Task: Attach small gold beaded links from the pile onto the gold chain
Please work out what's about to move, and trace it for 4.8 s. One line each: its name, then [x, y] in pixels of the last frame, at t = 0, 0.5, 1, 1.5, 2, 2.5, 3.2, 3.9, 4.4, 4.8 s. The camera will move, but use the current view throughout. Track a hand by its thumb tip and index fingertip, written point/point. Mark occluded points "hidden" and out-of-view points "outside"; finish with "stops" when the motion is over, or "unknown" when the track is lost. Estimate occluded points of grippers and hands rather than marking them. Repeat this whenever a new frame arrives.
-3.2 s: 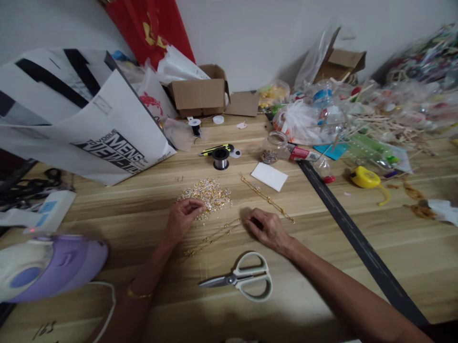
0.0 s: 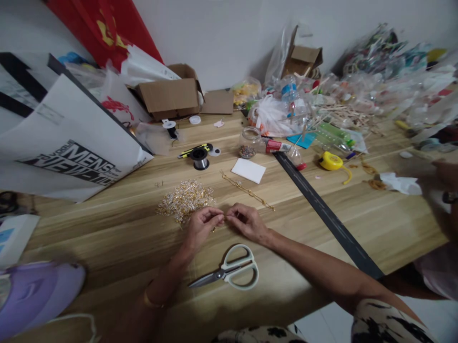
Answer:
gold beaded chain: [214, 231] [213, 231] [199, 237] stops
left hand: [225, 218]/[223, 215] [225, 219]/[223, 215] [192, 205]/[196, 206] [191, 207]/[195, 209] [211, 214]/[213, 215] [210, 216]/[211, 220] [203, 210]/[205, 214] [202, 189]/[203, 190] [200, 186]/[200, 187] [200, 187]/[199, 186]
right hand: [228, 218]/[228, 219] [227, 219]/[226, 222] [230, 217]/[231, 220] [229, 213]/[230, 216] [217, 215]/[219, 218] [214, 218]/[215, 221] [219, 212]/[219, 215] [221, 205]/[221, 209] stops

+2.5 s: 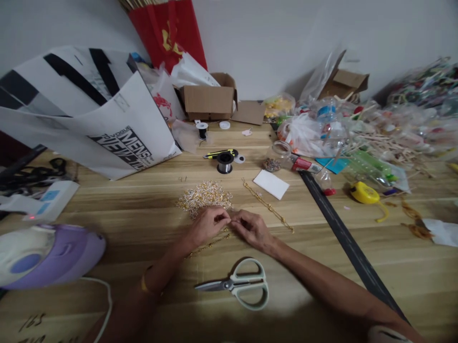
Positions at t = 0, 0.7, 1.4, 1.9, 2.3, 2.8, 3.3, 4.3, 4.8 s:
gold beaded chain: [213, 242] [213, 239] [212, 240] [213, 239] [213, 238] [213, 238] [213, 237] [219, 238] [226, 235]
left hand: [229, 220]/[229, 224] [223, 212]/[224, 217] [223, 191]/[224, 193] [223, 188]/[222, 189] [224, 189]/[222, 188] [226, 192]/[226, 194] [229, 191]/[229, 193] [230, 221]/[228, 224] [230, 224]/[228, 227]
right hand: [233, 224]/[233, 226] [239, 218]/[237, 221] [241, 212]/[241, 216] [241, 212]/[241, 216] [241, 212]/[241, 216] [240, 212]/[241, 216] [241, 212]/[241, 216] [239, 224]/[238, 228] [237, 230]/[238, 234]

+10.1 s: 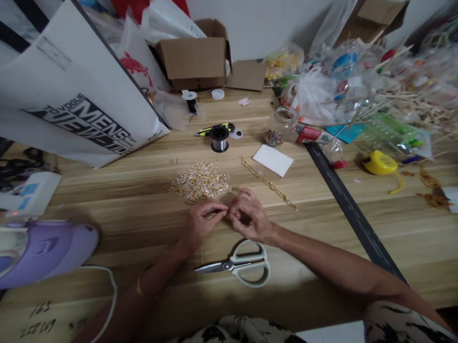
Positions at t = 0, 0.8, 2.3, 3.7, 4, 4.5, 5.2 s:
gold beaded chain: [217, 224] [219, 223] [219, 222] [218, 221] [215, 220] [215, 220] [225, 216]
left hand: [226, 213]/[228, 211] [227, 213]/[227, 212] [225, 210]/[225, 208] [223, 209]/[224, 207] [218, 203]/[217, 201] [219, 204]/[219, 204] [223, 209]/[226, 209]
right hand: [232, 216]/[235, 220] [231, 216]/[234, 218] [230, 211]/[232, 214] [230, 211]/[230, 214] [236, 205]/[231, 200] [229, 213]/[230, 202] [230, 211]/[228, 212]

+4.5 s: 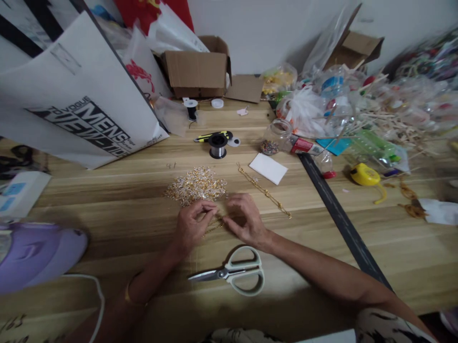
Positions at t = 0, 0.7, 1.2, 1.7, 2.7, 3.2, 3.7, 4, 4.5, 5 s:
gold beaded chain: [213, 225] [222, 222] [201, 231] [196, 232] [206, 229] stops
left hand: [216, 211]/[216, 210] [219, 215]/[223, 215] [194, 200]/[195, 198] [194, 205]/[196, 210] [251, 171]/[249, 177] [252, 168]/[253, 171] [253, 171]/[251, 175] [251, 172]/[254, 174] [249, 162]/[248, 165] [233, 165]/[233, 169]
right hand: [226, 219]/[226, 208] [226, 218]/[224, 218] stops

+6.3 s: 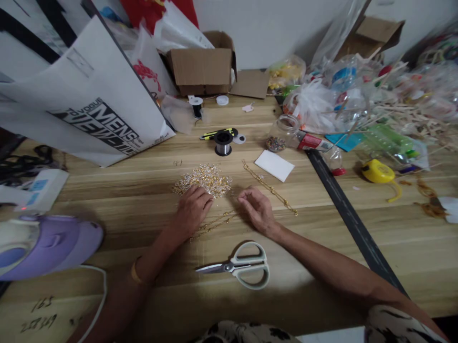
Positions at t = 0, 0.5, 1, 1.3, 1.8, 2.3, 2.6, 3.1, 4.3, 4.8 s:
left hand: [214, 200]/[214, 202] [213, 200]/[212, 204] [205, 192]/[205, 193] [197, 195]/[197, 198] [196, 201]/[195, 207] [181, 211]/[183, 214] [184, 211]/[184, 215] [179, 195]/[180, 195] [189, 226]/[192, 208] [186, 227]/[188, 230]
right hand: [241, 199]/[240, 202] [232, 195]/[230, 197] stops

